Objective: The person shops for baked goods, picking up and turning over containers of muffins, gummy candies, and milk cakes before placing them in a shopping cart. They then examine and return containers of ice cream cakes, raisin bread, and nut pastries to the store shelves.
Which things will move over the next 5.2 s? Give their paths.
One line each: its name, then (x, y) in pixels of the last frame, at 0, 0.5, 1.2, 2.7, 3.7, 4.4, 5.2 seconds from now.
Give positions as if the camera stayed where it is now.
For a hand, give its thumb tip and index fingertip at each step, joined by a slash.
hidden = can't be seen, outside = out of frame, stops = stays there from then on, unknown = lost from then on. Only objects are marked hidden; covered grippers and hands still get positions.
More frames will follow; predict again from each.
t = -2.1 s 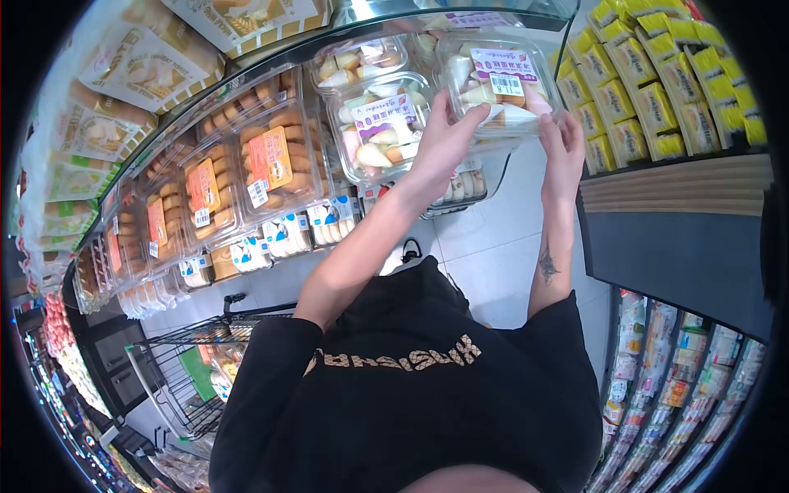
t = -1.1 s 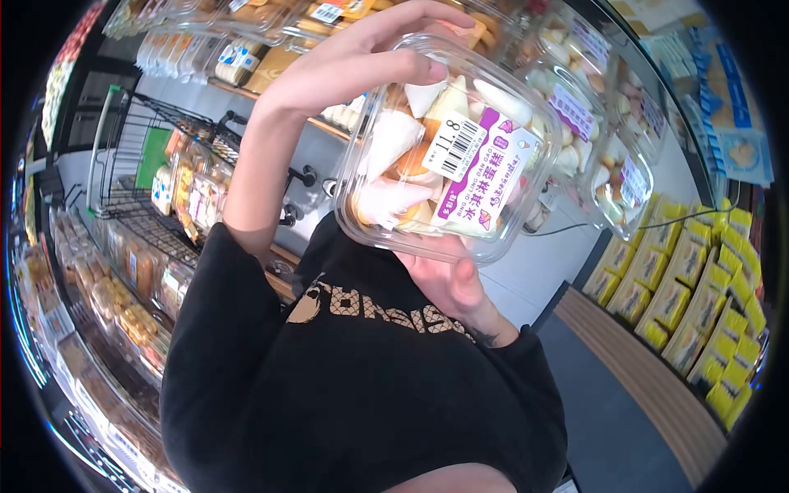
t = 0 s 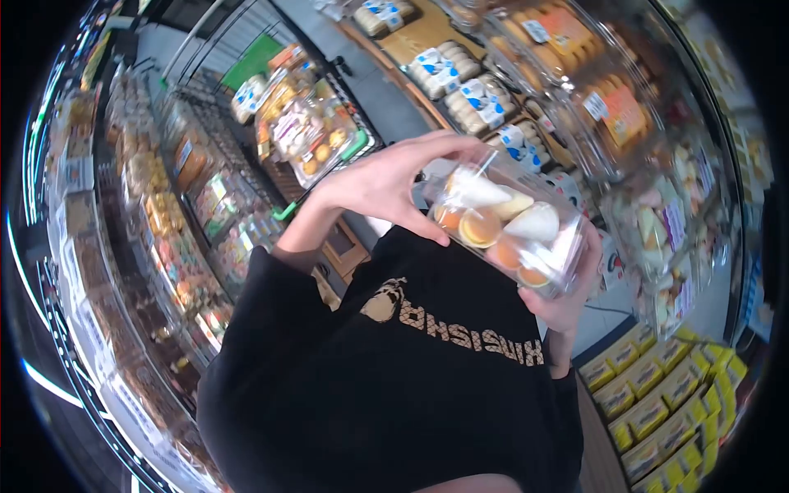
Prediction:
clear box of ice cream cone cakes with purple label: (508, 224) (338, 158) (242, 105) (227, 21) stops
black wire shopping cart with green trim: (274, 105) (274, 105) (274, 105) (266, 72) (253, 63) (243, 51) (240, 33)
left hand: (444, 237)/(485, 150) (305, 159)/(318, 160) (226, 117)/(239, 118) (319, 184)/(309, 179) (303, 140)/(302, 132) (276, 109)/(277, 102) (271, 82)/(275, 80)
right hand: (520, 291)/(579, 218) (354, 131)/(371, 126) (249, 81)/(260, 86) (359, 127)/(356, 102) (339, 84)/(342, 67) (315, 60)/(319, 45) (299, 34)/(300, 21)

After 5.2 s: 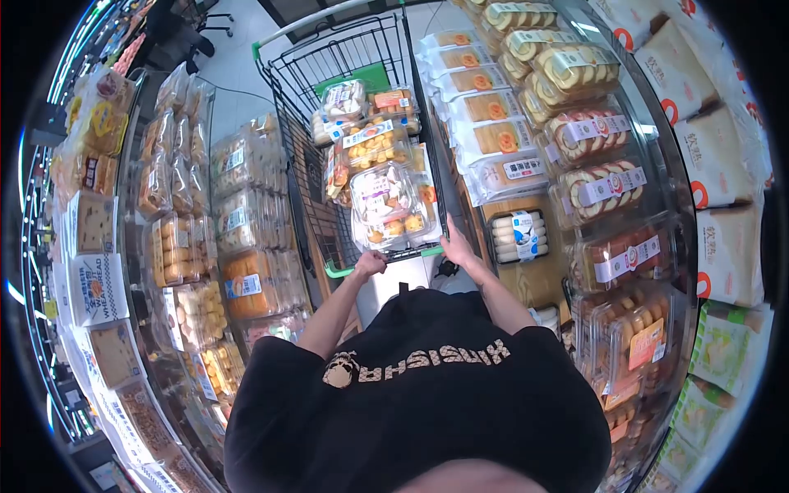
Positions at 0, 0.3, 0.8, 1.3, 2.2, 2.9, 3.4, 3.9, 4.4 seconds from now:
black wire shopping cart with green trim: (360, 142) (363, 127) (361, 103) (358, 98) (348, 91) stops
clear box of nut pastries with green label: (244, 219) (244, 219) (244, 219) (244, 219) (244, 219) (244, 219) (246, 224) (254, 200) (228, 198)
left hand: (384, 267)/(387, 262) (388, 249)/(389, 243) (389, 207)/(394, 208) (347, 208)/(348, 201) (270, 251)/(270, 253) (243, 251)/(263, 245) (243, 251)/(246, 244) (240, 231)/(243, 226) (211, 239)/(208, 236)
right hand: (443, 236)/(451, 211) (445, 216)/(452, 188) (448, 182)/(453, 157) (444, 166)/(454, 145) (259, 194)/(261, 189) (248, 216)/(253, 218) (257, 206)/(260, 207) (263, 159)/(272, 167) (249, 183)/(249, 173)

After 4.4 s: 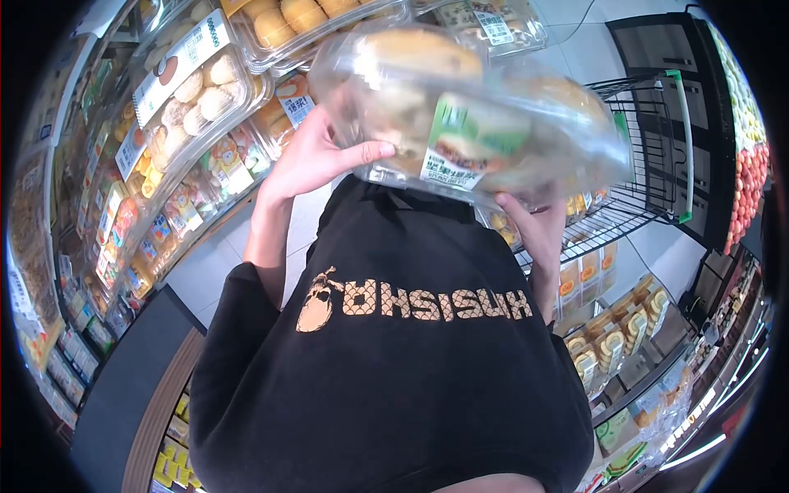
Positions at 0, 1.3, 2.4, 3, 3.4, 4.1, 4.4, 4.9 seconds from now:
clear box of nut pastries with green label: (469, 117) (543, 192) (576, 148) stops
clear box of raisin-topped nut pastries with green label: (487, 25) (487, 25) (487, 25) (487, 25) (486, 29) (525, 142) (540, 152) (491, 208)
left hand: (385, 148)/(382, 96) (558, 177)/(545, 169) (558, 169)/(554, 171) (459, 102)/(455, 97) (468, 54)/(454, 52) (503, 136)/(499, 133) (519, 160)/(518, 128) (548, 170)/(567, 133)
right hand: (502, 194)/(516, 162) (563, 247)/(553, 237) (585, 186)/(577, 186) (587, 127)/(599, 133) (527, 38)/(538, 40) (544, 211)/(558, 186) (555, 223)/(581, 202) (563, 246)/(599, 244)

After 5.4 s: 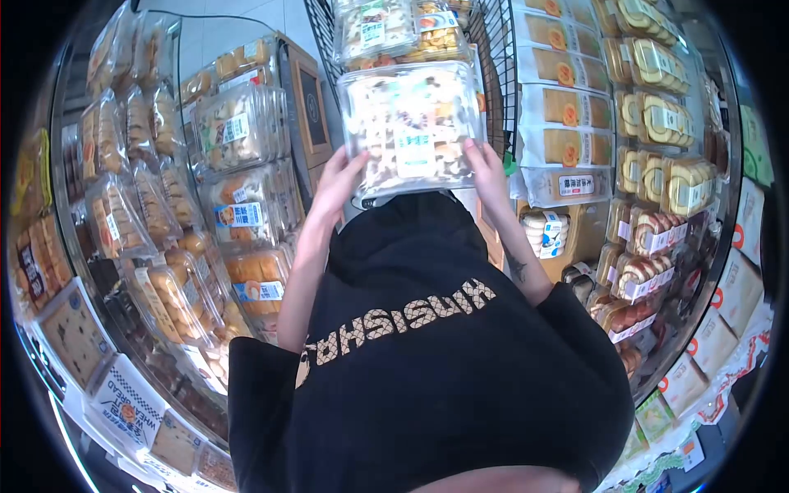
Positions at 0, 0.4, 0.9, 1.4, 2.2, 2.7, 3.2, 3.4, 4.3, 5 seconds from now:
black wire shopping cart with green trim: (419, 55) (419, 55) (419, 55) (419, 55) (414, 71) (413, 89) (408, 119) (407, 130) (410, 175) (424, 201)
clear box of raisin-topped nut pastries with green label: (411, 129) (456, 107) (452, 93) (445, 130) stops
left hand: (366, 152)/(368, 145) (418, 122)/(411, 105) (438, 125)/(423, 100) (364, 166)/(346, 143) (363, 189)/(350, 166) (365, 217)/(354, 200) (360, 244)/(341, 231) (363, 253)/(344, 239) (370, 288)/(356, 277) (388, 305)/(377, 295)
right hand: (468, 142)/(465, 145) (505, 120)/(496, 128) (510, 112)/(516, 117) (497, 182)/(513, 177) (472, 175)/(487, 174) (468, 211)/(498, 200) (475, 235)/(486, 226) (482, 242)/(491, 231) (480, 273)/(488, 260) (493, 285)/(501, 271)

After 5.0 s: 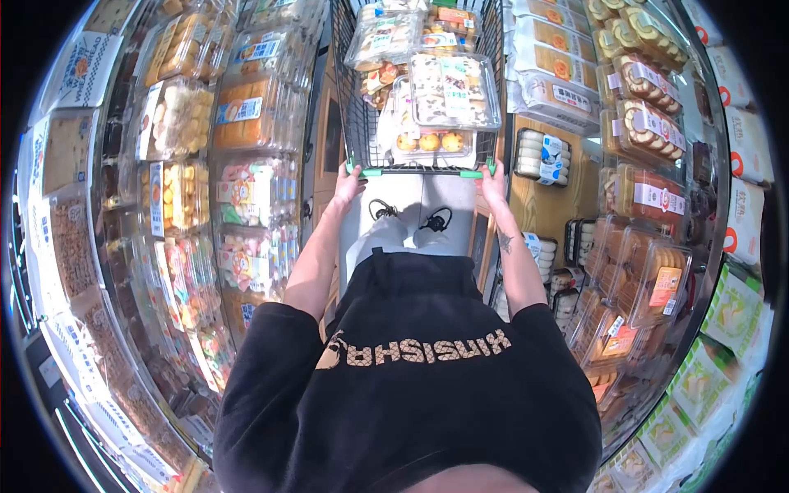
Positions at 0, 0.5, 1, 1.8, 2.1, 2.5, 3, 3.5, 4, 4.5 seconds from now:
black wire shopping cart with green trim: (419, 71) (420, 83) (403, 100) (407, 131) (407, 143) (402, 166) (401, 205) (395, 232) (386, 256) (381, 252)
left hand: (358, 168)/(350, 162) (365, 191)/(354, 182) (341, 215)/(335, 201) (348, 241)/(342, 226) (351, 251)/(347, 244) (350, 273)/(348, 266) (352, 305)/(347, 289) (353, 326)/(348, 311) (331, 332)/(329, 318) (330, 333)/(326, 322)
right hand: (484, 165)/(493, 157) (491, 184)/(497, 178) (464, 221)/(473, 212) (467, 245)/(478, 234) (471, 250)/(481, 240) (466, 275)/(476, 264) (462, 304)/(471, 295) (459, 325)/(467, 318) (427, 349)/(435, 340) (429, 349)/(436, 341)

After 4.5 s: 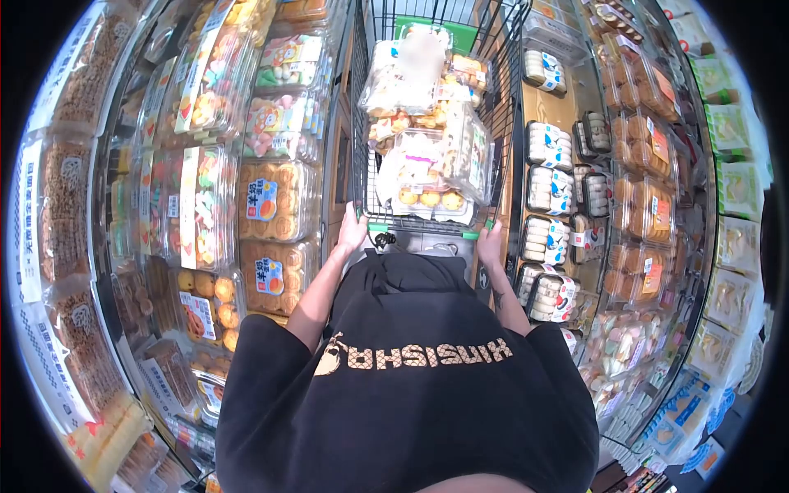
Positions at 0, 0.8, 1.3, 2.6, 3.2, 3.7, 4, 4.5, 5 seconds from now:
black wire shopping cart with green trim: (429, 111) (419, 128) (407, 113) (433, 103) (446, 94) (445, 93) (442, 91) (453, 78) (459, 69)
left hand: (363, 214)/(357, 202) (363, 215)/(352, 201) (362, 216)/(354, 204) (372, 200)/(369, 190) (382, 196)/(378, 186) (377, 204)/(366, 199) (370, 207)/(363, 204) (398, 187)/(391, 185) (400, 170)/(399, 171)
right hand: (487, 228)/(492, 218) (486, 226)/(494, 219) (492, 221)/(497, 216) (496, 211)/(505, 205) (505, 207)/(513, 198) (510, 195)/(518, 187) (509, 195)/(511, 187) (514, 179)/(517, 173) (516, 166)/(522, 159)

